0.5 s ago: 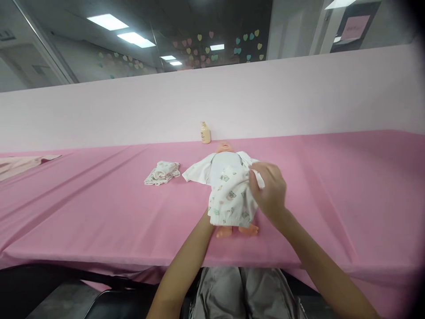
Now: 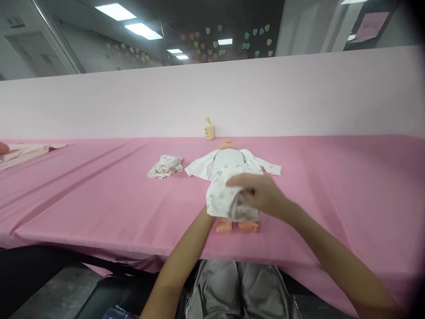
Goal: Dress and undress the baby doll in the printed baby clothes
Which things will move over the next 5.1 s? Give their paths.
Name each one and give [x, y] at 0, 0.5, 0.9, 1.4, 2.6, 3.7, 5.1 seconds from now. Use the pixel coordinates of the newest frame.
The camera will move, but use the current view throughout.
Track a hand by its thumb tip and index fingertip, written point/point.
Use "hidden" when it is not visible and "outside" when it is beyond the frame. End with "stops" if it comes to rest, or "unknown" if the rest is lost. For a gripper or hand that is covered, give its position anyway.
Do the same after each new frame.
white printed baby pants: [229, 193] [269, 183] [282, 176] [286, 159] [242, 184] [256, 177] [248, 169]
right hand: [245, 184]/[228, 185] [280, 127]/[275, 121] [290, 129]/[285, 122] [354, 117]/[338, 110] [240, 144]/[247, 146] [252, 138]/[247, 138] [247, 141]/[246, 139]

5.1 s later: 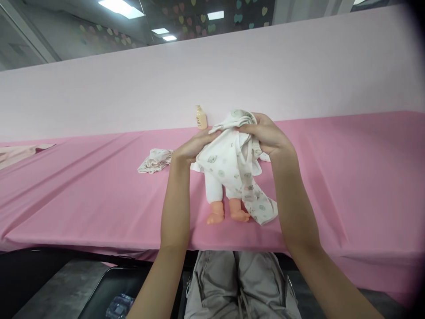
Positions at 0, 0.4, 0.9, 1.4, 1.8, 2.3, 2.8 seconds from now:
white printed baby pants: [236, 159] [232, 153] [228, 153] [240, 163] [230, 151] [235, 144] [234, 147]
left hand: [224, 131]/[230, 139] [223, 128]/[226, 127] [220, 121]/[222, 120] [232, 165]/[243, 145] [221, 129]/[226, 126] [228, 143]/[227, 121] [223, 139]/[224, 131]
right hand: [231, 129]/[232, 126] [226, 134]/[236, 140] [230, 119]/[219, 125] [240, 151]/[225, 137] [232, 151]/[219, 129] [230, 140]/[225, 126] [229, 146]/[222, 130]

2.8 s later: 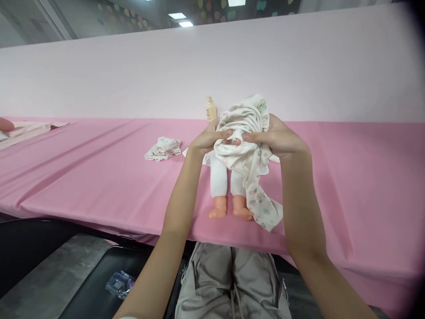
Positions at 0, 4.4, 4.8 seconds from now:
white printed baby pants: [246, 142] [216, 173] [225, 178]
right hand: [243, 139]/[237, 122] [206, 196]/[193, 190] [224, 156]/[223, 148]

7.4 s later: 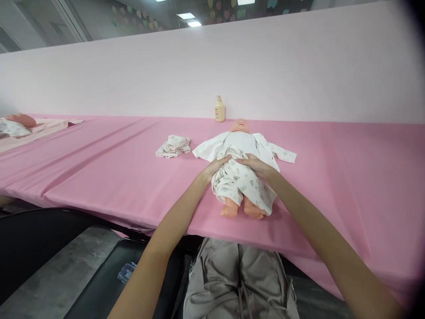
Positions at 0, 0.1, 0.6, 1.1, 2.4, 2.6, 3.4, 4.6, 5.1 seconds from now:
white printed baby pants: [240, 182] [239, 180] [241, 180] [240, 179] [239, 179] [238, 178] [237, 178] [235, 174] [234, 175]
left hand: [233, 156]/[238, 157] [234, 157]/[238, 157] [237, 171]/[239, 158] [238, 161]/[240, 158] [236, 170]/[240, 161] [236, 169]/[240, 161] [235, 163]/[241, 162] [232, 169]/[238, 161] [233, 170]/[237, 165]
right hand: [236, 160]/[234, 156] [237, 158]/[234, 157] [241, 158]/[238, 155] [240, 156]/[235, 159] [240, 159]/[235, 155] [241, 162]/[238, 157] [238, 160]/[233, 156] [240, 163]/[235, 158] [241, 169]/[235, 158]

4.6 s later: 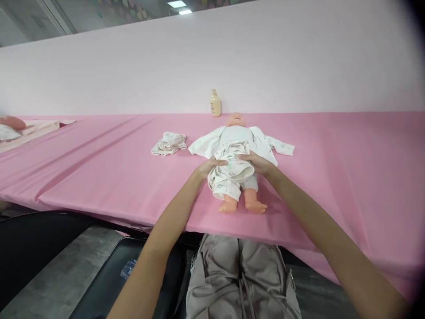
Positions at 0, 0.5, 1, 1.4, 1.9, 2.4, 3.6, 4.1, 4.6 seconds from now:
left hand: [228, 164]/[234, 156] [229, 166]/[233, 160] [235, 156]/[234, 151] [232, 170]/[234, 152] [228, 166]/[233, 152] [231, 170]/[233, 151] [233, 172]/[234, 165] [233, 171]/[238, 161] [229, 167]/[234, 158]
right hand: [236, 158]/[231, 153] [237, 164]/[231, 153] [238, 169]/[229, 156] [236, 161]/[232, 153] [240, 168]/[231, 154] [239, 163]/[234, 155] [242, 161]/[240, 157] [243, 163]/[236, 157] [252, 149]/[248, 148]

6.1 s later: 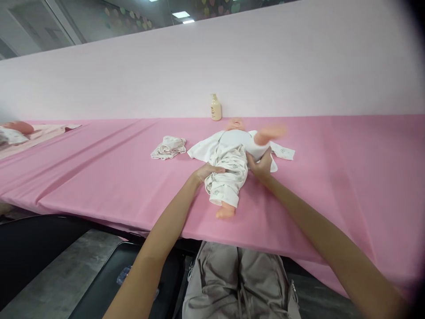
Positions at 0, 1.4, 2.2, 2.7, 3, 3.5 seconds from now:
white printed baby pants: [227, 175] [223, 177] [236, 174] [238, 170] [238, 170] [235, 173]
left hand: [227, 171]/[231, 160] [215, 166]/[220, 151] [232, 162]/[232, 164] [244, 181]/[250, 176] [245, 176]/[248, 179] [241, 173]/[242, 169]
right hand: [248, 155]/[256, 141] [249, 163]/[241, 152] [247, 156]/[249, 149] unknown

